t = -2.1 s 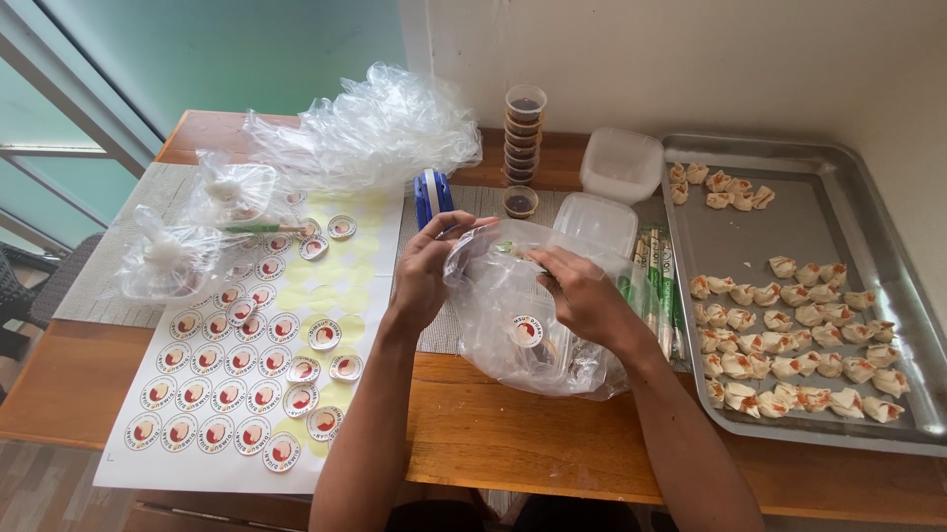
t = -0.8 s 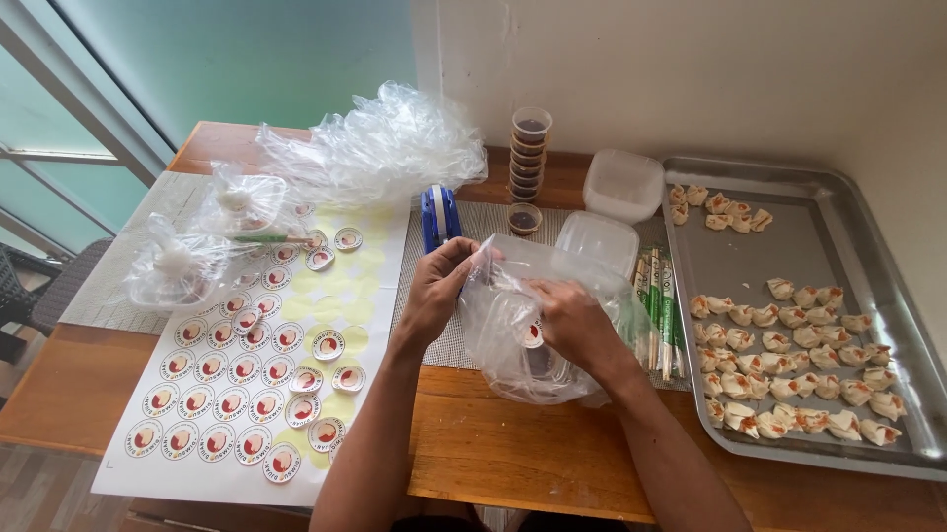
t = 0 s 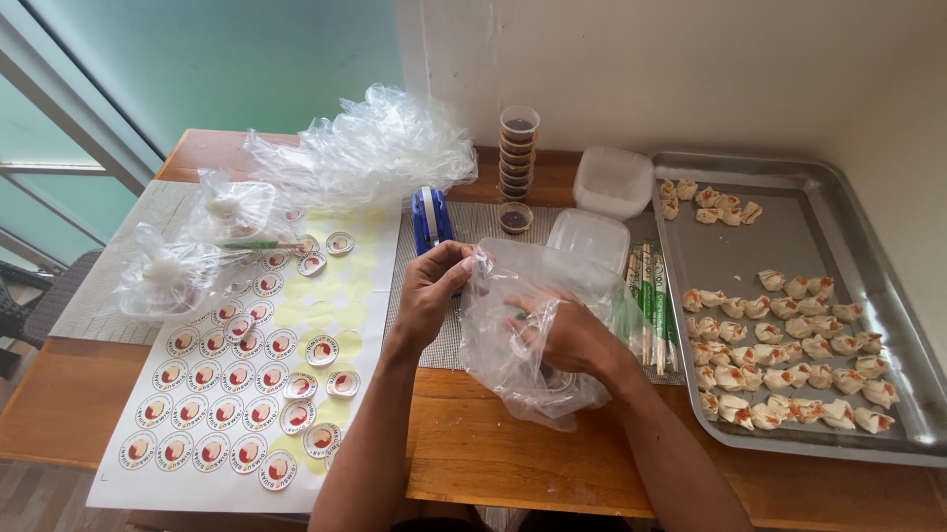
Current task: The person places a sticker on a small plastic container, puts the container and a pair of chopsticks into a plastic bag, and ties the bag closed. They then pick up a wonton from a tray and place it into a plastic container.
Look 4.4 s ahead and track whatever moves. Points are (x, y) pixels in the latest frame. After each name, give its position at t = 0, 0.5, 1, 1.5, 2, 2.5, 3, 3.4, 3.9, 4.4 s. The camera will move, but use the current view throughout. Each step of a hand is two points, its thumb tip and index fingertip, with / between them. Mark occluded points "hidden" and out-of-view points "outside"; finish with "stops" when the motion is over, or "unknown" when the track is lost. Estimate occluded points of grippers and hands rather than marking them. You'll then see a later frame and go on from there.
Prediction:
clear plastic bag: (536, 325) (530, 317) (532, 323) (530, 317) (548, 341) (516, 301) (526, 321) (534, 316) (552, 311) (560, 306)
chopsticks in green-printed wrapper: (545, 325) hidden hidden hidden hidden hidden hidden (557, 318) (563, 311) (565, 311)
left hand: (469, 261)/(471, 266) (449, 246)/(455, 249) (462, 290)/(465, 233) (447, 243)/(446, 247) (528, 310)/(518, 302) (478, 197)/(451, 177) (493, 377)/(497, 278) (519, 382)/(522, 313) stops
right hand: (518, 322)/(508, 311) (515, 378)/(507, 319) (511, 380)/(507, 310) (511, 380)/(507, 314) (513, 389)/(512, 314) (516, 392)/(509, 324) (523, 357)/(504, 316) (560, 312)/(547, 302) (693, 252)/(688, 221) (696, 287)/(736, 209)

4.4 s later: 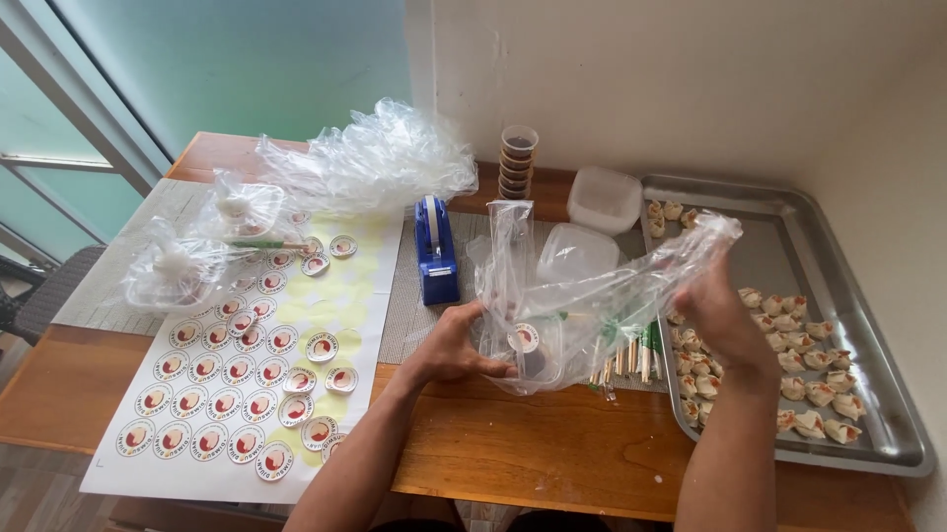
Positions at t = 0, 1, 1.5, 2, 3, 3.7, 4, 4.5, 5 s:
clear plastic bag: (555, 310) (530, 293) (532, 287) (563, 296) (561, 285) (538, 287) (534, 288) (527, 344) (553, 307)
chopsticks in green-printed wrapper: (559, 315) hidden hidden hidden hidden hidden hidden hidden (505, 335)
left hand: (516, 374)/(515, 316) (525, 341)/(509, 312) (535, 371)/(509, 284) (535, 382)/(510, 290) (538, 377)/(518, 298) (540, 378)/(502, 290) (542, 383)/(511, 294) (508, 325)/(525, 315) (524, 339)/(511, 304)
right hand: (679, 293)/(717, 227) (496, 360)/(514, 306) (517, 313)/(515, 291) (601, 192)/(583, 221) (564, 306)/(540, 306) (501, 306)/(509, 318) (497, 291)/(511, 308) (508, 321)/(522, 318) (535, 324)/(536, 310)

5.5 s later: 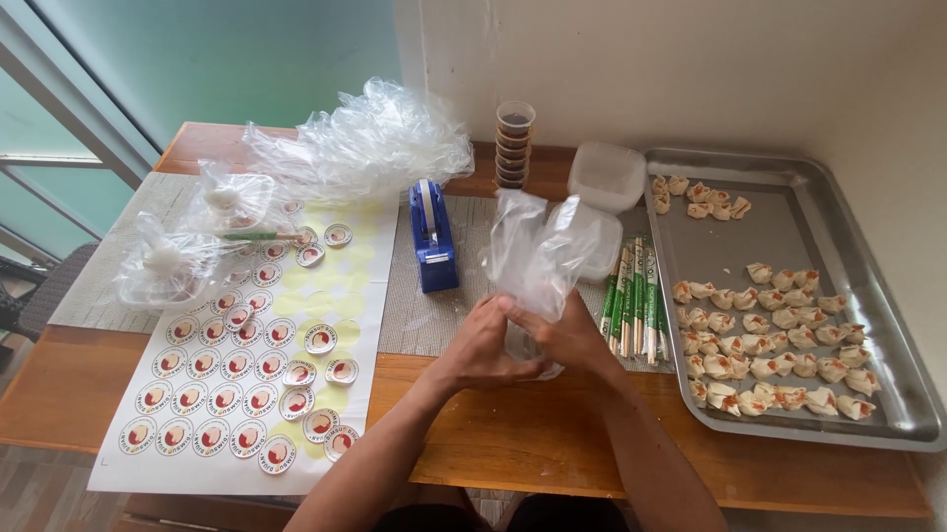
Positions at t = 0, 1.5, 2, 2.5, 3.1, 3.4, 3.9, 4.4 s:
clear plastic bag: (530, 281) (560, 375) (578, 366) (539, 383) (547, 372) (544, 394) (527, 402) (547, 367)
small plastic container with round sticker: (528, 340) (544, 402) (546, 395) (524, 401) (535, 376) (535, 391) (524, 392) (541, 362)
chopsticks in green-printed wrapper: hidden hidden hidden hidden hidden (564, 397) (547, 411) (551, 393)
left hand: (544, 366)/(527, 311) (560, 378)/(570, 353) (577, 358)/(556, 373) (555, 382)/(544, 372) (543, 340)/(547, 347) (544, 363)/(540, 360) (562, 367)/(528, 364) (545, 344)/(543, 354)
right hand: (501, 317)/(509, 293) (589, 250)/(565, 275) (714, 209)/(685, 220) (554, 396)/(562, 345) (573, 372)/(594, 361) (582, 362)/(604, 350) (611, 363)/(633, 356) (644, 343)/(650, 334)

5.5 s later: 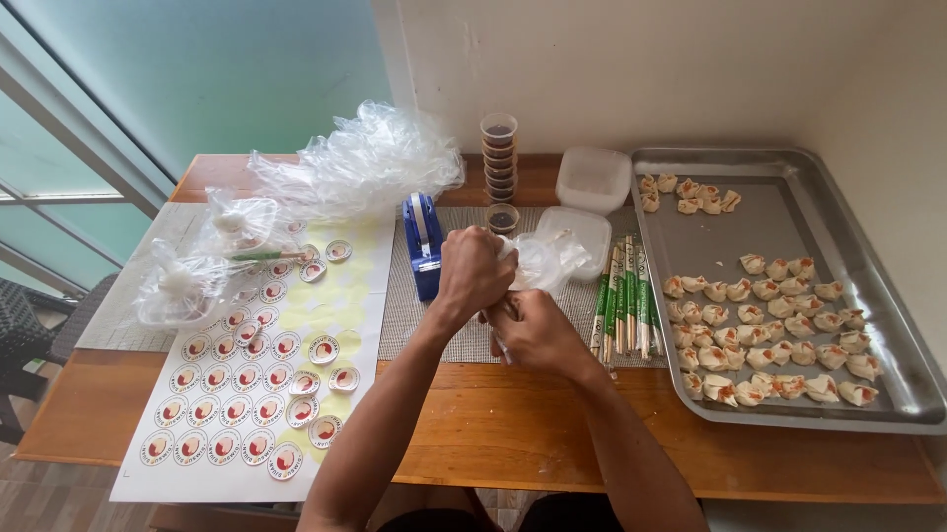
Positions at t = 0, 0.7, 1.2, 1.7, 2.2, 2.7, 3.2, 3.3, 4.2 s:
clear plastic bag: (539, 273) (519, 309) (524, 327) (517, 336) (516, 347) (531, 353) (532, 352) (532, 352) (517, 362)
small plastic container with round sticker: hidden (523, 320) (518, 327) (516, 331) (516, 341) (528, 346) (529, 344) (529, 343) (512, 346)
chopsticks in green-printed wrapper: hidden hidden (556, 342) (547, 347) (545, 363) (559, 366) (568, 363) (568, 362) (546, 367)
left hand: (513, 259)/(493, 270) (513, 286)/(499, 289) (518, 293)/(514, 293) (511, 303)/(506, 292) (513, 305)/(515, 288) (531, 320)/(517, 286) (519, 298)/(515, 299) (521, 295)/(514, 301) (504, 283)/(507, 301)
right hand: (484, 308)/(491, 342) (512, 301)/(516, 298) (529, 298)/(523, 293) (522, 307)/(520, 289) (521, 305)/(515, 285) (535, 301)/(531, 298) (531, 298)/(525, 304) (533, 300)/(523, 304) (492, 322)/(494, 317)

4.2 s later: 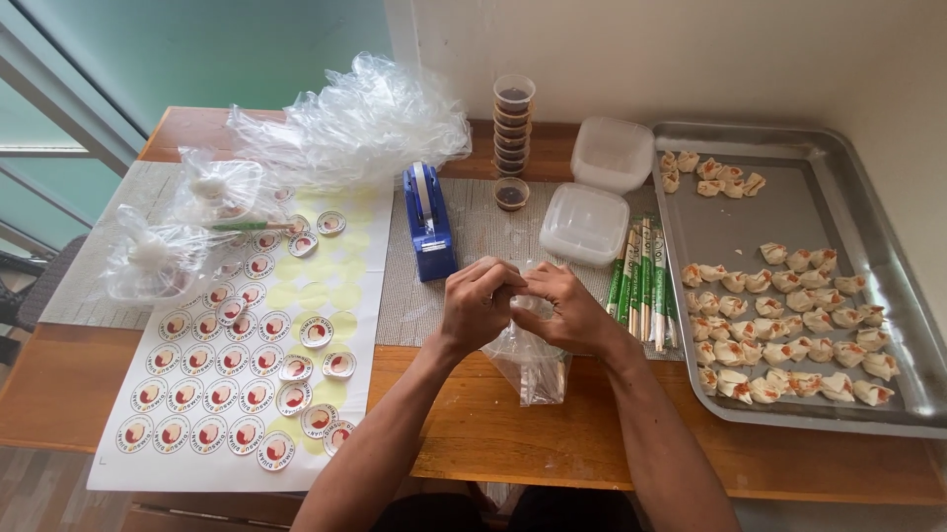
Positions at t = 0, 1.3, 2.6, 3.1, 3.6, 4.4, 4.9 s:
clear plastic bag: (530, 358) (526, 351) (524, 320) (524, 313) (527, 321) (536, 327) (535, 324)
small plastic container with round sticker: (525, 340) (523, 339) (524, 317) (524, 319) (527, 322) stops
chopsticks in green-printed wrapper: (561, 364) (554, 362) (553, 342) (550, 346) (555, 350) (572, 354) (571, 354)
left hand: (519, 271)/(522, 291) (530, 276)/(506, 287) (521, 309)/(512, 268) (520, 306)/(514, 268) (529, 312)/(520, 293) (517, 316)/(515, 278) (520, 312)/(516, 277)
right hand: (503, 312)/(505, 307) (503, 313)/(502, 306) (519, 302)/(524, 285) (541, 319)/(535, 264) (547, 315)/(541, 280) (520, 310)/(522, 284) (541, 315)/(536, 275)

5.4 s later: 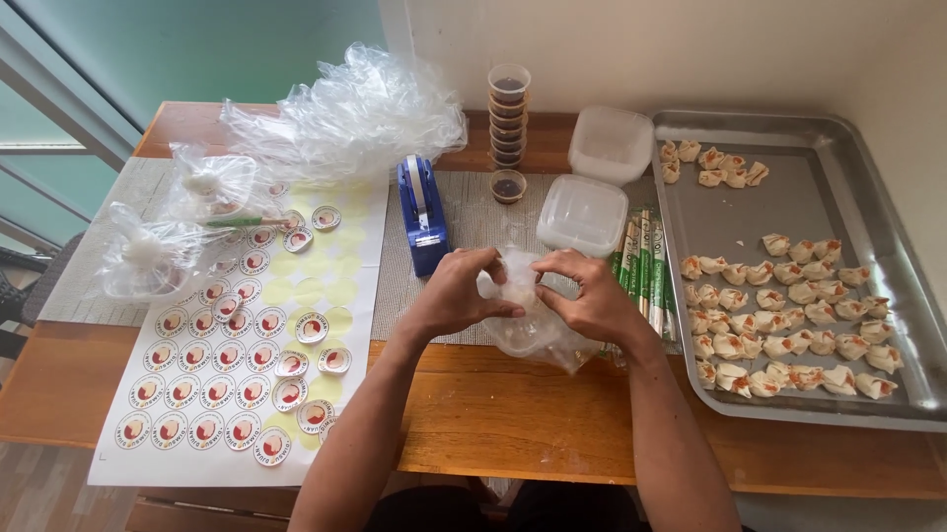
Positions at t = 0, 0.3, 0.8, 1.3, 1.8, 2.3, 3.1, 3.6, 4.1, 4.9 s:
clear plastic bag: (533, 313) (529, 302) (522, 300) (522, 302) (527, 302) (533, 307) (198, 299) (199, 316) (131, 374) (141, 342)
small plastic container with round sticker: (528, 318) (529, 311) (524, 311) (522, 310) (527, 311) (539, 314) (214, 310) (196, 323) (121, 396) (134, 359)
chopsticks in green-printed wrapper: hidden hidden hidden hidden hidden hidden hidden (243, 288) (177, 349) (191, 308)
left hand: (520, 315)/(504, 281) (503, 327)/(504, 257) (511, 300)/(504, 270) (514, 297)/(509, 269) (521, 301)/(515, 273) (527, 368)/(525, 282) (228, 372)/(206, 286) (232, 360)/(199, 303) (137, 366)/(105, 364) (131, 319)/(32, 307)
right hand: (538, 289)/(528, 278) (548, 300)/(540, 278) (532, 313)/(530, 281) (525, 306)/(526, 277) (529, 304)/(526, 282) (536, 310)/(531, 271) (563, 265)/(551, 245) (567, 253)/(570, 235) (567, 259)/(574, 235) (564, 263)/(571, 240)

